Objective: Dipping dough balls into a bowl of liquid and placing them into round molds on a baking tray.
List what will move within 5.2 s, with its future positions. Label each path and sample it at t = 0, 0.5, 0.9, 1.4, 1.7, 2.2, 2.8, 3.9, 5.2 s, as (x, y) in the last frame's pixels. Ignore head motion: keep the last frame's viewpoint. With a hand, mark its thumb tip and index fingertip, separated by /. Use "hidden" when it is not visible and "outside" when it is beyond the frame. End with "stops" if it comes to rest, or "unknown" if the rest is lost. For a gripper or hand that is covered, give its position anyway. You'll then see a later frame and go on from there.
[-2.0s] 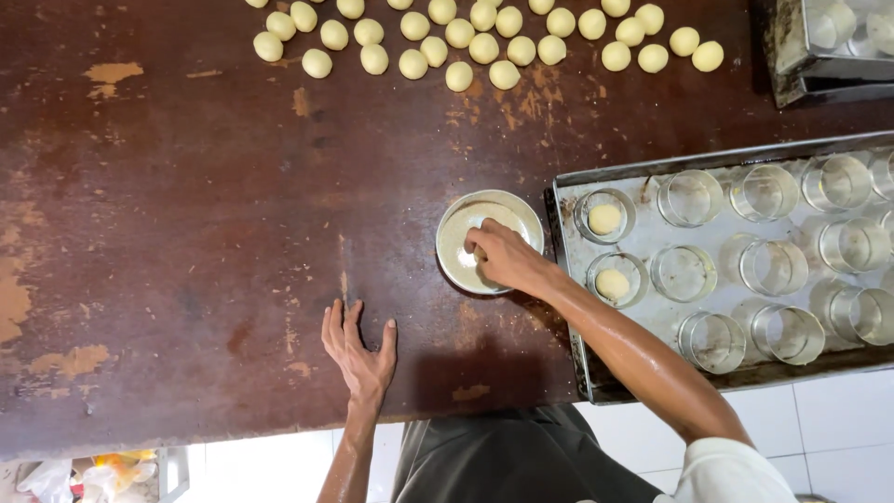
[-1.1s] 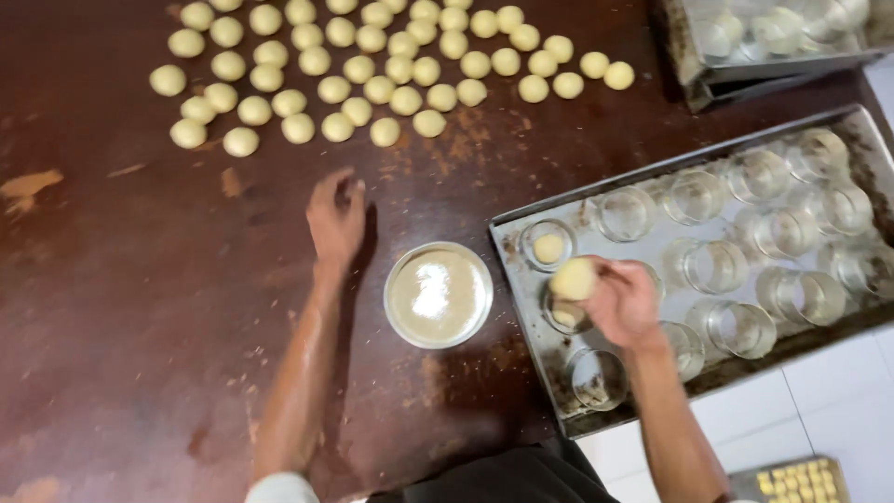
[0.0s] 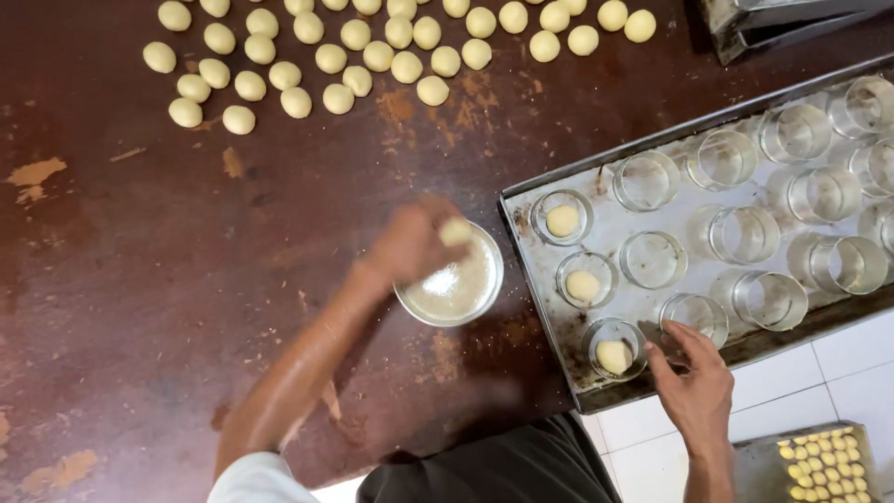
pale yellow dough ball: (455, 232) (500, 267) (542, 300) (654, 259) (637, 265) (631, 253) (639, 252) stops
pale yellow dough ball: (433, 91) (433, 91) (433, 91) (433, 91) (433, 91) (426, 93) (444, 251) (471, 293) (631, 194)
left hand: (462, 244)/(458, 220) (460, 274)/(463, 275) (521, 301)/(531, 276) (456, 228)/(451, 188) (412, 167)/(401, 134) (423, 89)/(407, 95) (454, 264)/(452, 244) (457, 299)/(460, 276) (331, 198)/(320, 178)
right hand: (647, 352)/(662, 325) (627, 362)/(635, 336) (525, 336)/(566, 269) (655, 282)/(653, 247) (648, 288)/(643, 247) (634, 252)/(632, 240) (669, 316)/(675, 299) (458, 322)/(481, 270) (648, 194)/(643, 186)

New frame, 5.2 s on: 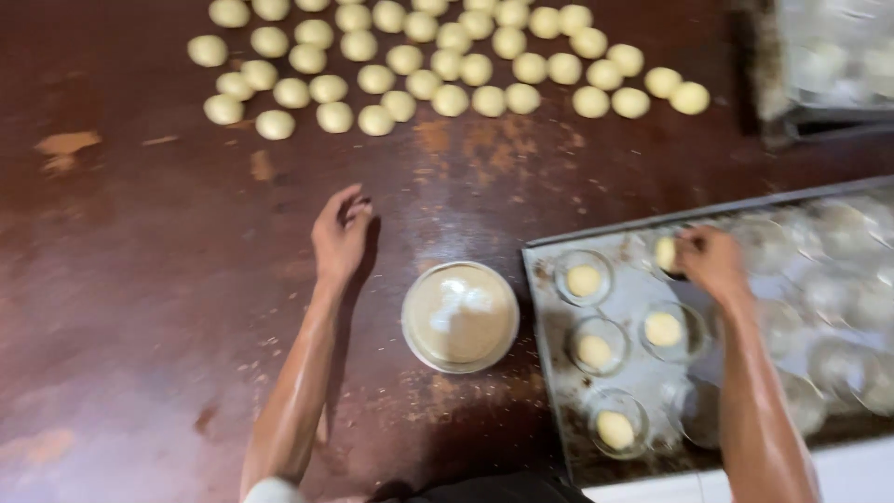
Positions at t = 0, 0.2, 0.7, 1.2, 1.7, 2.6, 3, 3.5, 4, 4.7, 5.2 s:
pale yellow dough ball: (668, 253) (689, 235) stops
pale yellow dough ball: (275, 124) (275, 124) (321, 121) (473, 325) (559, 348) (709, 388) (699, 375) (711, 387) stops
pale yellow dough ball: (376, 120) (376, 120) (376, 120) (376, 120) (376, 120) (376, 120) (376, 120) (376, 120) (455, 181) (491, 262) (517, 320)
left hand: (366, 213)/(358, 192) (299, 172)/(306, 162) (321, 127)/(303, 103) (459, 319)/(471, 305) (473, 331)/(483, 325) (435, 347)/(446, 305) (362, 245)/(351, 210) (381, 117)/(372, 120) (459, 201)/(456, 170) (450, 290)/(457, 284) (492, 315)/(497, 298)
right hand: (686, 256)/(680, 246) (693, 256)/(694, 257) (691, 346)/(700, 330) (691, 415)/(695, 402) (653, 410)/(657, 393) (673, 404)/(693, 375) (689, 390)/(704, 366) (725, 392)/(750, 380) (717, 404)/(729, 390) (649, 417)/(656, 393) (537, 381)/(570, 317)

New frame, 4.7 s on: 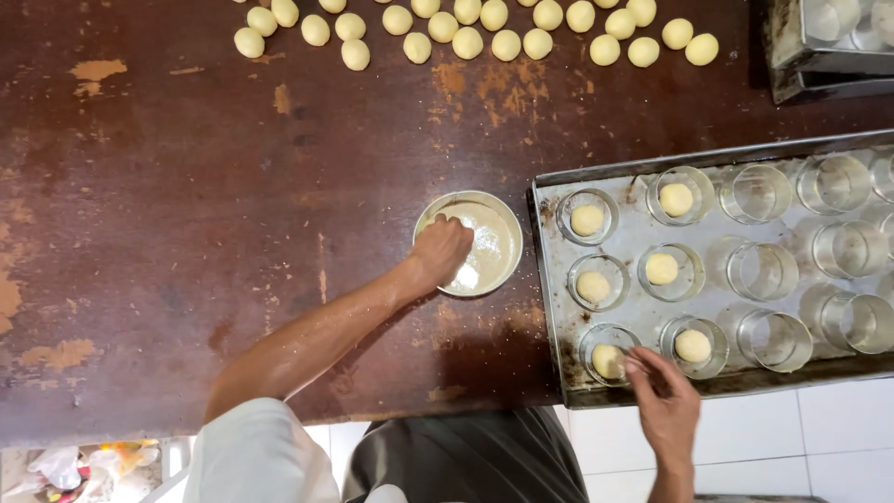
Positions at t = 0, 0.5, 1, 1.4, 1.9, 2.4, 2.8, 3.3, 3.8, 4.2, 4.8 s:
pale yellow dough ball: (477, 205) (499, 260) (651, 269) (767, 186) stops
pale yellow dough ball: (355, 54) (355, 54) (355, 54) (355, 54) (355, 54) (457, 157) (466, 199) (476, 249) (564, 278) (796, 249) (779, 246)
left hand: (441, 246)/(449, 241) (476, 258)/(482, 243) (453, 299)/(453, 254) (380, 214)/(371, 184) (348, 55)/(334, 65) (449, 165)/(460, 143) (456, 266)/(458, 266) (458, 252)/(467, 239) (498, 287)/(527, 247) (441, 195)/(448, 150) (525, 39)/(506, 56)
right hand: (626, 370)/(635, 349) (514, 316)/(549, 259) (627, 293)/(654, 253) (764, 197)/(780, 175) (764, 191)/(793, 162) (716, 331)/(731, 308) (698, 347)/(713, 322) (562, 326)/(570, 289) (545, 296)/(553, 259) (776, 266)/(800, 243) (816, 296)/(844, 282)

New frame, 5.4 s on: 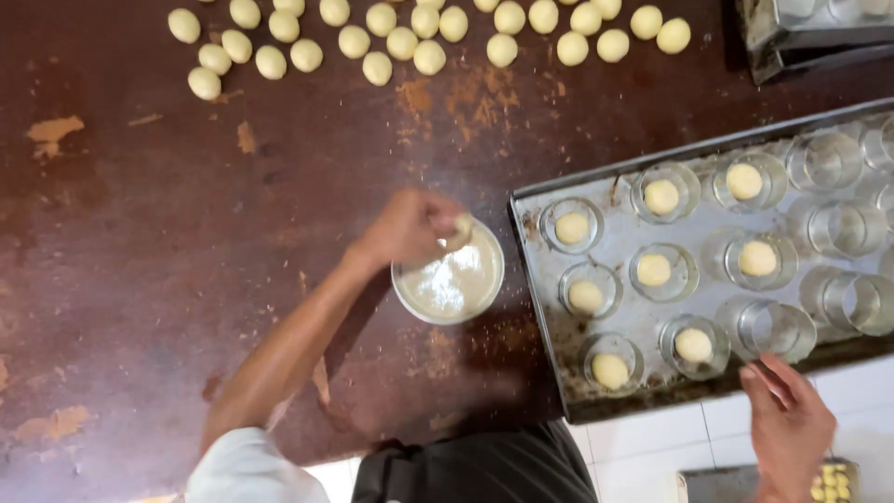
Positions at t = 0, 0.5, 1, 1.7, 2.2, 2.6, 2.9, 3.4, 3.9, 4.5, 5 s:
pale yellow dough ball: (458, 229) (493, 265) (536, 309) (767, 318) (780, 320) stops
pale yellow dough ball: (377, 67) (377, 67) (377, 67) (377, 67) (381, 65) (448, 212) (448, 224) (449, 243) (535, 296) (852, 210) (850, 216)
pale yellow dough ball: (501, 50) (501, 50) (501, 50) (501, 50) (501, 50) (501, 50) (501, 50) (501, 50) (501, 50) (501, 50) (522, 38)
left hand: (454, 233)/(464, 214) (448, 278)/(459, 274) (511, 293)/(531, 279) (397, 139)/(392, 120) (381, 64)/(371, 74) (440, 212)/(449, 194) (455, 238)/(463, 237) (444, 241)/(449, 222) (494, 285)/(511, 257) (417, 131)/(411, 107) (521, 52)/(512, 41)
right hand: (745, 378)/(766, 359) (608, 368)/(616, 346) (517, 331)/(546, 275) (763, 340)/(770, 307) (800, 363)/(823, 337) (756, 405)/(773, 392) (726, 399)/(740, 375) (654, 365)/(663, 339) (518, 310)/(534, 269) (840, 217)/(866, 213) (836, 278)/(862, 254)

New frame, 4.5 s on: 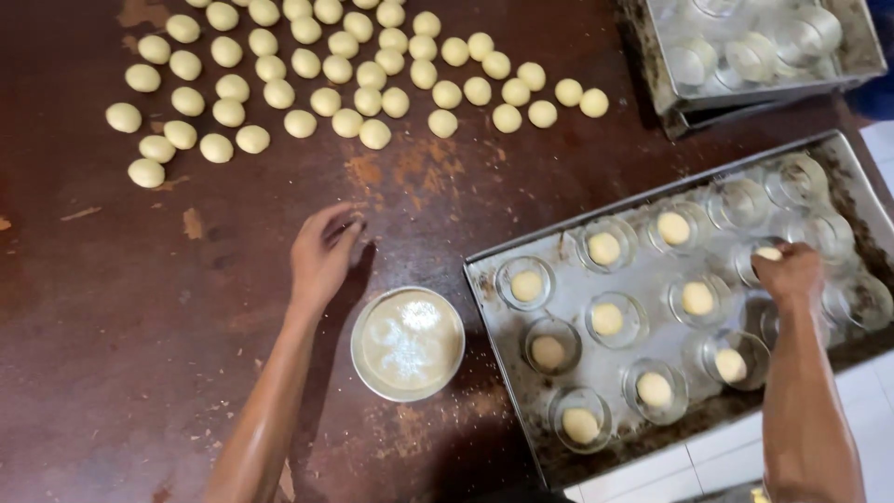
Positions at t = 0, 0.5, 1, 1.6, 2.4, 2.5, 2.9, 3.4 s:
pale yellow dough ball: (443, 123) (455, 129) hidden hidden (605, 353) (727, 323) (797, 317) (788, 317)
pale yellow dough ball: (374, 134) (374, 134) (374, 134) (374, 134) (374, 134) (374, 134) (374, 134) (396, 133)
left hand: (360, 231)/(353, 208) (456, 140)/(446, 131) (381, 355)/(385, 345) (380, 368)/(394, 362) (451, 378)/(459, 322) (427, 363)/(429, 312) (389, 240)/(384, 217) (398, 140)/(386, 137)
right hand: (760, 261)/(780, 255) (764, 328)/(781, 304) (711, 420)/(724, 398) (672, 431)/(683, 404) (585, 365)/(604, 324) (696, 336)/(719, 307) (789, 329)/(803, 311) (805, 367)/(828, 347)

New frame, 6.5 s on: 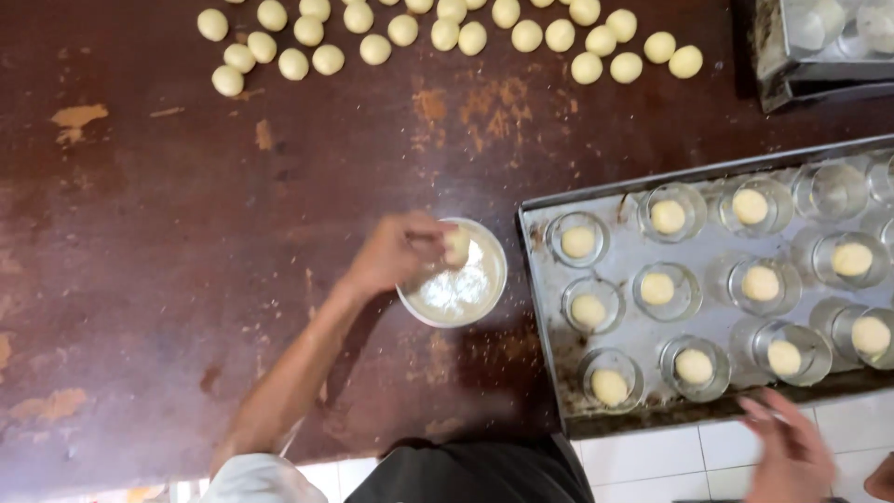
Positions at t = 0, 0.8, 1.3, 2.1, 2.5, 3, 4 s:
pale yellow dough ball: (455, 246) (510, 277) (547, 299) (822, 190) (841, 200) stops
pale yellow dough ball: (374, 49) (374, 49) (374, 49) (374, 49) (375, 45) (470, 274) (491, 310)
left hand: (446, 253)/(457, 227) (457, 273)/(462, 272) (520, 294)/(530, 267) (374, 129)/(366, 125) (376, 51)/(365, 50) (465, 272)/(475, 256) (474, 301)/(480, 285)
right hand: (763, 421)/(774, 406) (614, 395)/(621, 370) (531, 332)/(575, 271) (815, 210)/(832, 183) (805, 298)/(829, 267) (717, 398)/(733, 373) (539, 356)/(563, 301)

